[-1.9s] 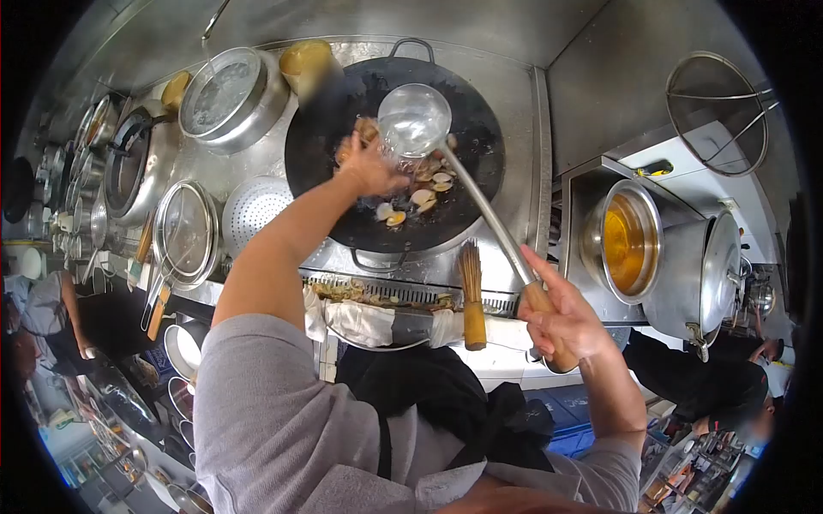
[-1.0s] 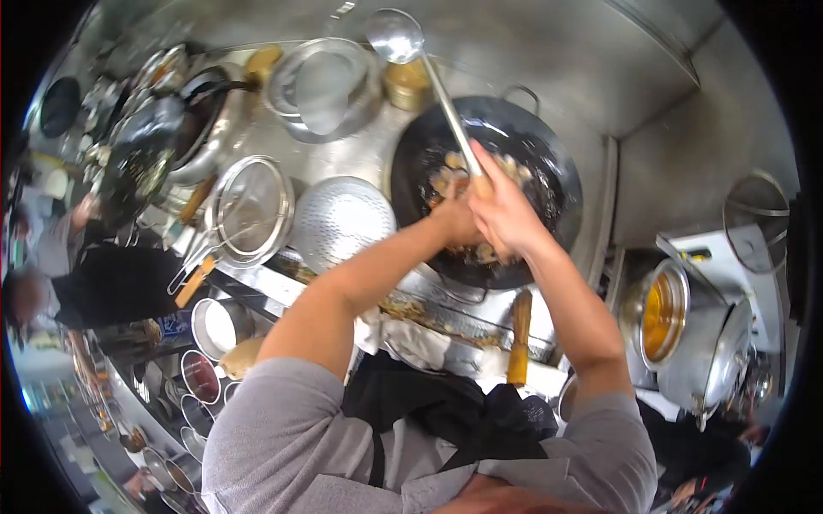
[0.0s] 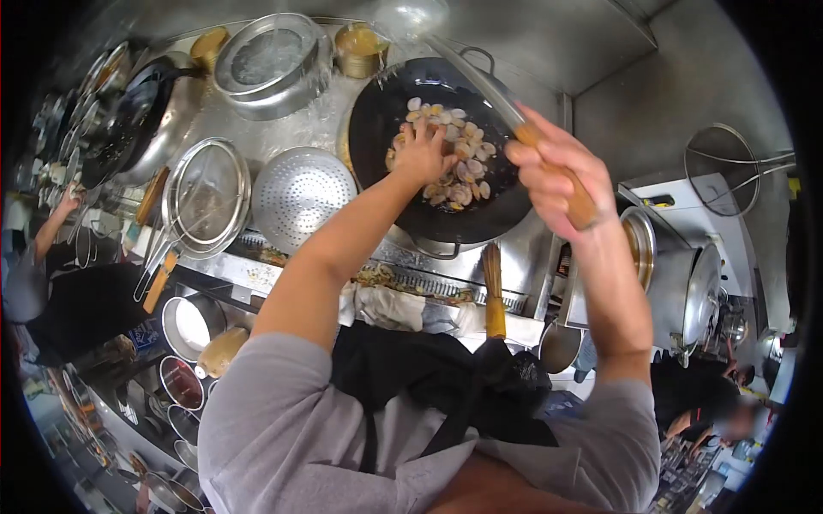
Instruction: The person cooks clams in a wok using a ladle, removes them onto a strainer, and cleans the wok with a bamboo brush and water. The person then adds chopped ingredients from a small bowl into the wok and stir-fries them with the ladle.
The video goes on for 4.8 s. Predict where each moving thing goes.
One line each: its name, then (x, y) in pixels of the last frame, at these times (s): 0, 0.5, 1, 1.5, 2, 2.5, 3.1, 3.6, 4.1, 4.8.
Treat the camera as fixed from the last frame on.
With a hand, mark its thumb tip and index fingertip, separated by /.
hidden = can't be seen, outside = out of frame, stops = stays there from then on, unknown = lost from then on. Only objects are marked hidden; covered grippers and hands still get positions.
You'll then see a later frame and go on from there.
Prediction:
long steel ladle with wooden grip: (478, 81) (544, 187) (575, 200) (592, 222) (590, 223) (583, 207) (536, 148) (447, 30) (433, 19) (301, 34)
left hand: (454, 159)/(442, 129) (456, 162)/(454, 128) (471, 141)/(462, 114) (484, 157)/(477, 134) (475, 181)/(472, 158) (476, 190)/(482, 168) (337, 98)/(337, 85) (314, 115)/(319, 108) (301, 121)/(307, 112) (287, 124)/(290, 114)
right hand: (548, 142)/(515, 106) (575, 305)/(573, 245) (578, 325)/(591, 279) (575, 338)/(596, 298) (570, 344)/(590, 305) (570, 328)/(590, 287) (536, 275)/(554, 226) (508, 65)/(490, 41) (504, 32)/(482, 18) (339, 92)/(335, 58)

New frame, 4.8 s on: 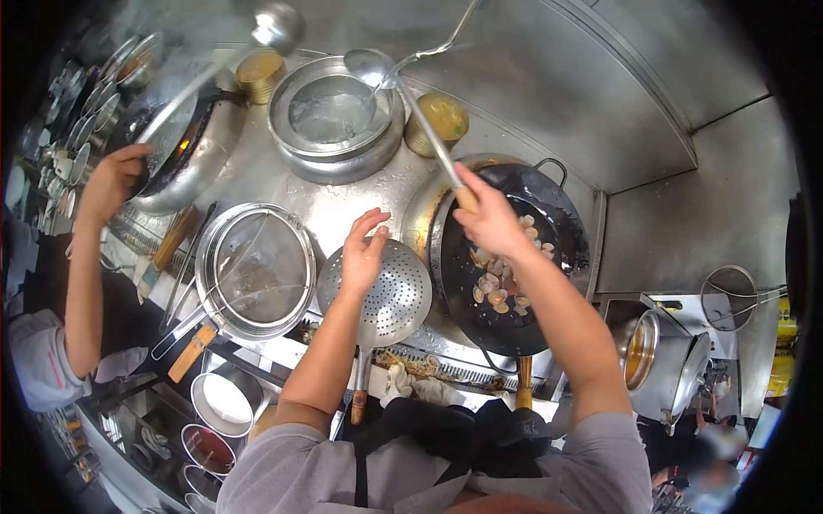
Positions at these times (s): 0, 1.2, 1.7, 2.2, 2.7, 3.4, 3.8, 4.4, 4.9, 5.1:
long steel ladle with wooden grip: (422, 125) (572, 316) (609, 350) (614, 325) (610, 355) (600, 346) (614, 356) (618, 365) (609, 364) (608, 367)
black two-handled wok: (512, 257) (512, 257) (512, 257) (512, 257) (512, 257) (512, 257) (512, 257) (514, 256) (529, 322) (530, 349)
pile of clams: (509, 272) (509, 272) (521, 278) (521, 261) (515, 260) (535, 297) (535, 297) (535, 297) (553, 364) (552, 391)
white cloth: (397, 382) (397, 382) (397, 382) hidden hidden (396, 380) (385, 395) (478, 335) (487, 405) (484, 430)
left hand: (384, 229)/(387, 216) (491, 237)/(490, 227) (534, 325)/(531, 297) (546, 300)/(544, 272) (537, 294)/(541, 269) (407, 400)/(400, 379) (414, 411)/(398, 394) (499, 338)/(496, 336) (509, 410)/(508, 409) (508, 435)/(504, 431)
right hand: (459, 217)/(456, 170) (607, 408)/(590, 350) (608, 432)/(612, 389) (586, 435)/(604, 399) (581, 450)/(601, 418) (585, 417)/(596, 394) (592, 427)/(605, 402) (590, 439)/(604, 415) (606, 423)/(620, 400) (609, 425)/(619, 403)

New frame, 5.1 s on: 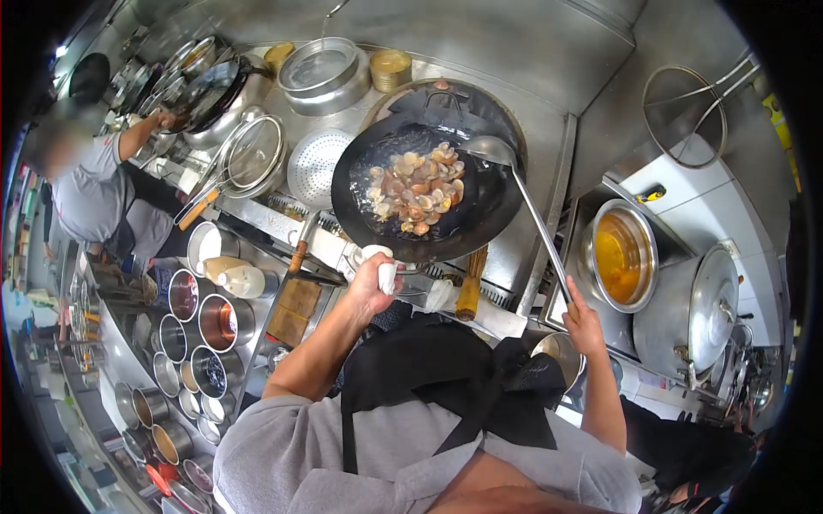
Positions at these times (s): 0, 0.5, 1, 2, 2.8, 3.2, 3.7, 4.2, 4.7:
long steel ladle with wooden grip: (535, 216) (520, 218) (497, 234) (475, 222) (433, 144) (341, 70) (359, 15) (498, 213) (511, 220)
black two-handled wok: (427, 184) (411, 198) (391, 201) (377, 210) (374, 180) (374, 143) (407, 103) (444, 140) (442, 142)
pile of clams: (417, 188) (394, 196) (364, 197) (343, 204) (344, 184) (318, 170) stops
white cloth: (382, 269) (360, 280) (332, 277) (314, 288) (305, 266) (311, 250) (356, 230) (406, 195) (335, 239)
left hand: (390, 258)/(390, 257) (364, 271)/(366, 272) (336, 271)/(336, 272) (314, 280)/(315, 286) (304, 253)/(304, 266) (309, 235)/(310, 254) (353, 218)/(362, 237) (413, 186)/(413, 191) (331, 248)/(330, 228)
right hand: (567, 318)/(571, 276) (561, 341)/(564, 295) (523, 368)/(531, 321) (533, 368)/(526, 302) (545, 274)/(494, 192) (444, 68)/(360, 51) outside (510, 316)/(522, 282) (544, 319)/(547, 280)

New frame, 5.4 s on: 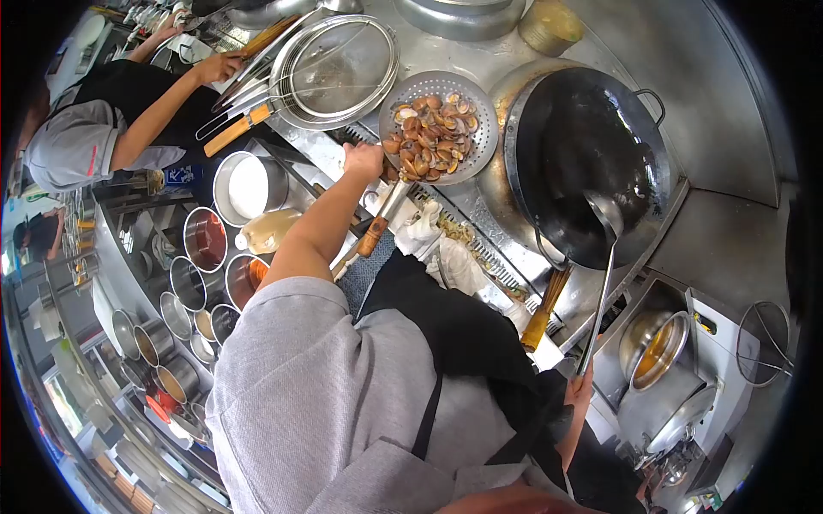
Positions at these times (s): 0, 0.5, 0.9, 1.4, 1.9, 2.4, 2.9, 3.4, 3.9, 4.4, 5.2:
long steel ladle with wooden grip: (607, 276) (606, 283) (606, 283) (602, 284) (601, 281) (598, 279) (582, 300) (607, 269) stops
single clam: (611, 91) (611, 91) (611, 91) (611, 91) (611, 91) (611, 91) (611, 91) (611, 91) (611, 91) (608, 62) (614, 52)
left hand: (374, 163)/(372, 159) (381, 155)/(374, 149) (383, 160)/(376, 149) (360, 151)/(358, 147) (376, 139)/(372, 134) (352, 143)/(347, 140) (580, 85)/(579, 57) (622, 43)/(625, 14) (615, 84)/(628, 89) (602, 62)/(610, 67) (607, 53)/(621, 53)
right hand: (570, 380)/(596, 356) (569, 381)/(593, 357) (567, 381)/(591, 357) (566, 377)/(589, 354) (565, 377)/(587, 354) (559, 374)/(581, 352) (545, 395)/(570, 372) (576, 378)/(605, 347) (570, 379)/(599, 352) stops

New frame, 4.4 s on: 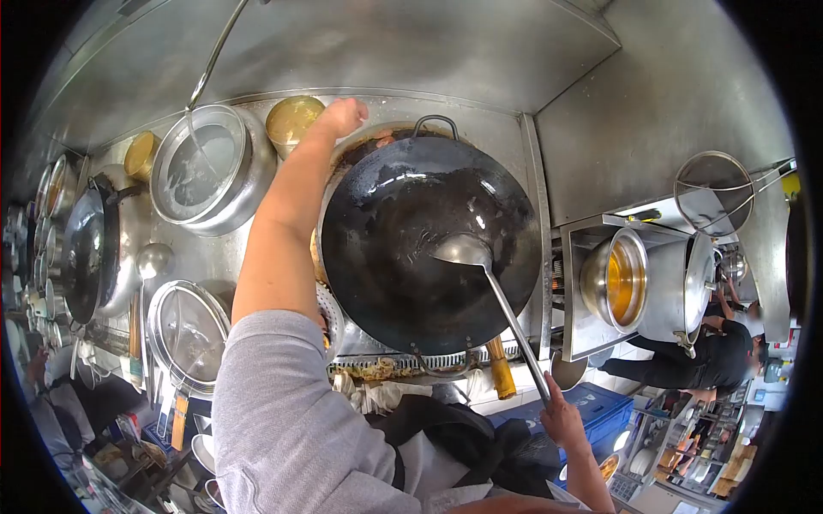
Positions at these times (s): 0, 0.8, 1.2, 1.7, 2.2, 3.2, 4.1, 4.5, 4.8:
long steel ladle with wooden grip: (505, 306) (504, 306) (421, 196) (195, 220) (229, 291) (336, 371) (391, 391) (457, 318) (430, 332)
perforated steel strainer with wooden handle: (328, 321) (328, 321) (328, 321) (328, 321) (328, 321) (328, 321) (328, 321) (292, 328) (291, 330)
single clam: (360, 116) (344, 120) (253, 220) hidden hidden (258, 314) hidden hidden hidden
left hand: (356, 124)/(366, 117) (341, 128)/(350, 114) (240, 218)/(236, 201) (237, 255)/(231, 242) (264, 216)/(262, 209) (257, 312)/(250, 300) (276, 344)/(273, 326) (313, 411)/(294, 401) (319, 405)/(300, 400)
right hand: (545, 415)/(552, 375) (543, 419)/(553, 377) (487, 329)/(480, 275) (215, 241)/(217, 234) (314, 338)/(285, 313) (431, 418)/(395, 380) (470, 430)/(443, 384) (496, 381)/(493, 331) (493, 398)/(485, 347)

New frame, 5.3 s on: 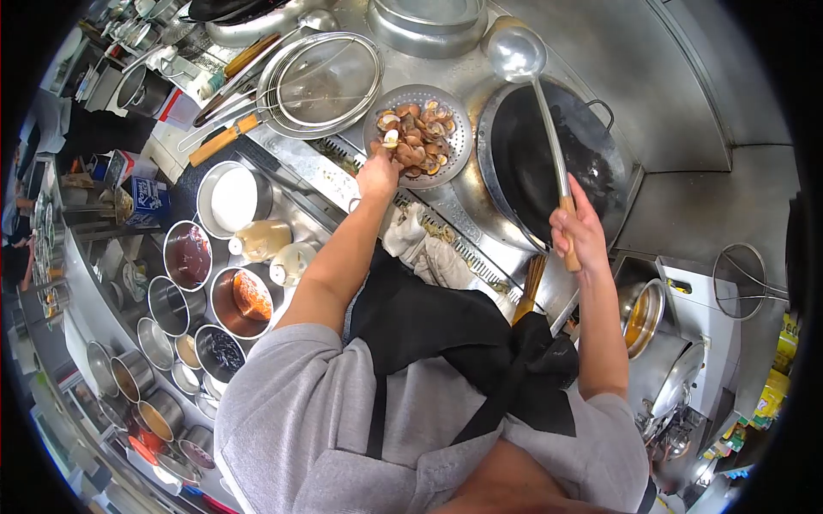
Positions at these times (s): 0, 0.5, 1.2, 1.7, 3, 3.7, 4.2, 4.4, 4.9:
long steel ladle with wooden grip: (550, 131) (482, 19) (586, 68) (640, 245) hidden hidden hidden hidden hidden
black two-handled wok: (558, 167) (558, 167) (558, 167) (558, 167) (551, 159) stops
white cloth: (404, 229) (404, 229) (419, 222) (411, 219) (481, 144) (488, 153) (483, 151) (480, 151) (480, 159)
bamboo wok brush: (529, 290) (529, 290) (529, 290) (529, 290) (615, 269) (569, 209) (590, 211) (575, 120) (581, 121)
left hand: (398, 169)/(387, 160) (380, 244)/(369, 217) (427, 251)/(421, 205) (411, 239)/(408, 202) (507, 144)/(487, 132) (500, 163)/(476, 137) (498, 160)/(478, 136) (497, 164)/(480, 139) (493, 171)/(487, 152)
right hand: (558, 214)/(569, 179) (465, 67)/(484, 42) (607, 95)/(601, 102) (627, 305)/(637, 271) (600, 304)/(619, 283) (581, 225)/(579, 211) (598, 236)/(600, 219) (570, 150)/(585, 140) (583, 152)/(591, 146)

